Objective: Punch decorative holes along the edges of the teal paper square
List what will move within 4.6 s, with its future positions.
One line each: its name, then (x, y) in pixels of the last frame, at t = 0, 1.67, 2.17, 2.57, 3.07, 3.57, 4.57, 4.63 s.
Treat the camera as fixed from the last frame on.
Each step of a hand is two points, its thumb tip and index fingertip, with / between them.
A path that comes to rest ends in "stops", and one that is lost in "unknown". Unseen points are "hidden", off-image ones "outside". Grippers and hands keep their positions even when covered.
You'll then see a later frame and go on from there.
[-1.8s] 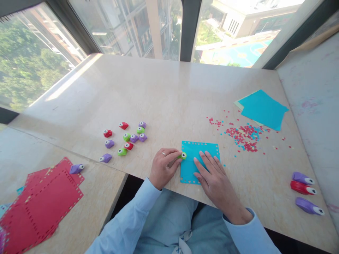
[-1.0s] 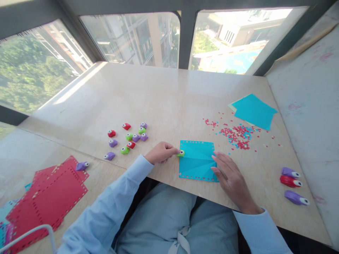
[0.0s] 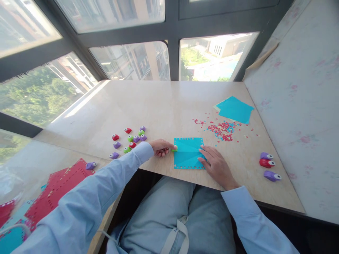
small green craft punch: (174, 149) (174, 148) (173, 149) (171, 149) (157, 145) (138, 142) stops
left hand: (179, 149)/(168, 151) (182, 148)/(175, 137) (176, 151)/(171, 140) (170, 144)/(166, 143) (159, 147)/(159, 142) (141, 144)/(139, 138) (180, 151)/(180, 142) (180, 151)/(180, 142)
right hand: (200, 159)/(198, 150) (200, 159)/(198, 150) (200, 159)/(198, 151) (200, 159)/(197, 151) (200, 158)/(198, 151) (201, 158)/(198, 151) (219, 156)/(215, 152) (223, 158)/(220, 153)

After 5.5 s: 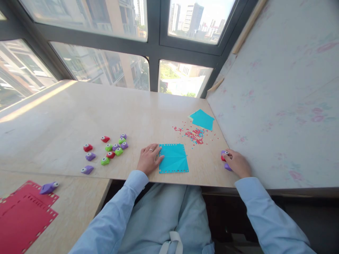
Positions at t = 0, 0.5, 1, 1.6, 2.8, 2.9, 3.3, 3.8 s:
small purple craft punch: (225, 153) (210, 150) (190, 151) stops
right hand: (224, 154)/(224, 151) (209, 151)/(210, 152) (186, 153)/(192, 152) (188, 154)/(190, 151) stops

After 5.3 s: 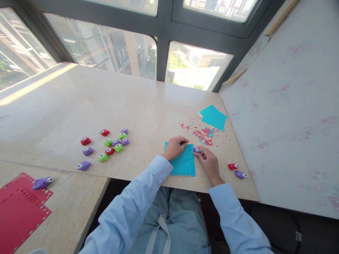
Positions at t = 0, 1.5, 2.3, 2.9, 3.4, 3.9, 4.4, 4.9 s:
teal paper square with punched edges: (180, 159) (180, 158) (180, 160) (180, 158) (181, 157) (181, 157) (173, 162) (177, 163)

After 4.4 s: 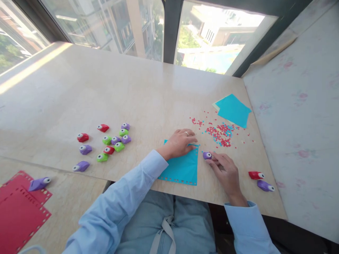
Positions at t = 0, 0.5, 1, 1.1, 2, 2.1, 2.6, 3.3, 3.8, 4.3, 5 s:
teal paper square with punched edges: (180, 163) (185, 163) (186, 163) (186, 164) (187, 163) (187, 163) (188, 163) stops
left hand: (195, 147)/(197, 144) (199, 148)/(198, 148) (200, 148)/(199, 146) (199, 147)/(199, 146) (199, 146)/(199, 147) (200, 146)/(199, 147) (200, 146)/(199, 146) (202, 143)/(201, 143) (206, 144)/(203, 142) (195, 169)/(197, 150) (197, 171)/(198, 151)

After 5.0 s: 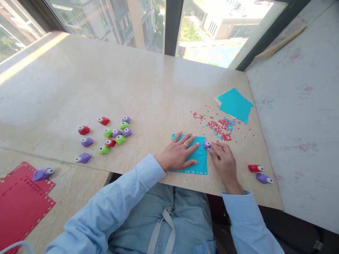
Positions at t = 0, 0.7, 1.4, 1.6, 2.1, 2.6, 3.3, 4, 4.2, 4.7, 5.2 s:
small purple craft punch: (207, 145) (206, 150) (207, 150) (206, 149) (206, 149) (207, 149) (206, 149) (223, 151) (219, 157) (196, 172) (160, 152)
right hand: (210, 150)/(208, 143) (212, 155)/(208, 149) (215, 148)/(216, 146) (210, 147)/(211, 150) (205, 147)/(213, 150) (206, 148)/(211, 150) (205, 148)/(212, 151) (221, 154)/(222, 147) (217, 160)/(218, 152) (197, 176)/(195, 165) (193, 173)/(191, 163)

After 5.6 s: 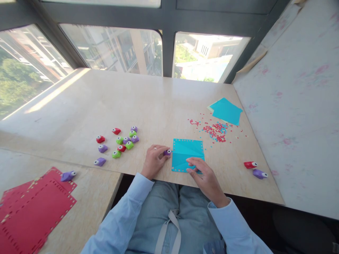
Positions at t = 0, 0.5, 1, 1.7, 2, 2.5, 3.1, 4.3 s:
small purple craft punch: (167, 152) (170, 152) (171, 151) (172, 151) (174, 151) stops
left hand: (170, 154)/(171, 150) (169, 153)/(172, 149) (170, 151)/(174, 150) (174, 151)/(175, 149) (177, 152)/(178, 149) (175, 151)/(173, 149) (180, 149)/(169, 153) (181, 151)/(170, 154)
right hand: (189, 169)/(186, 162) (190, 161)/(190, 151) (190, 163)/(189, 154) stops

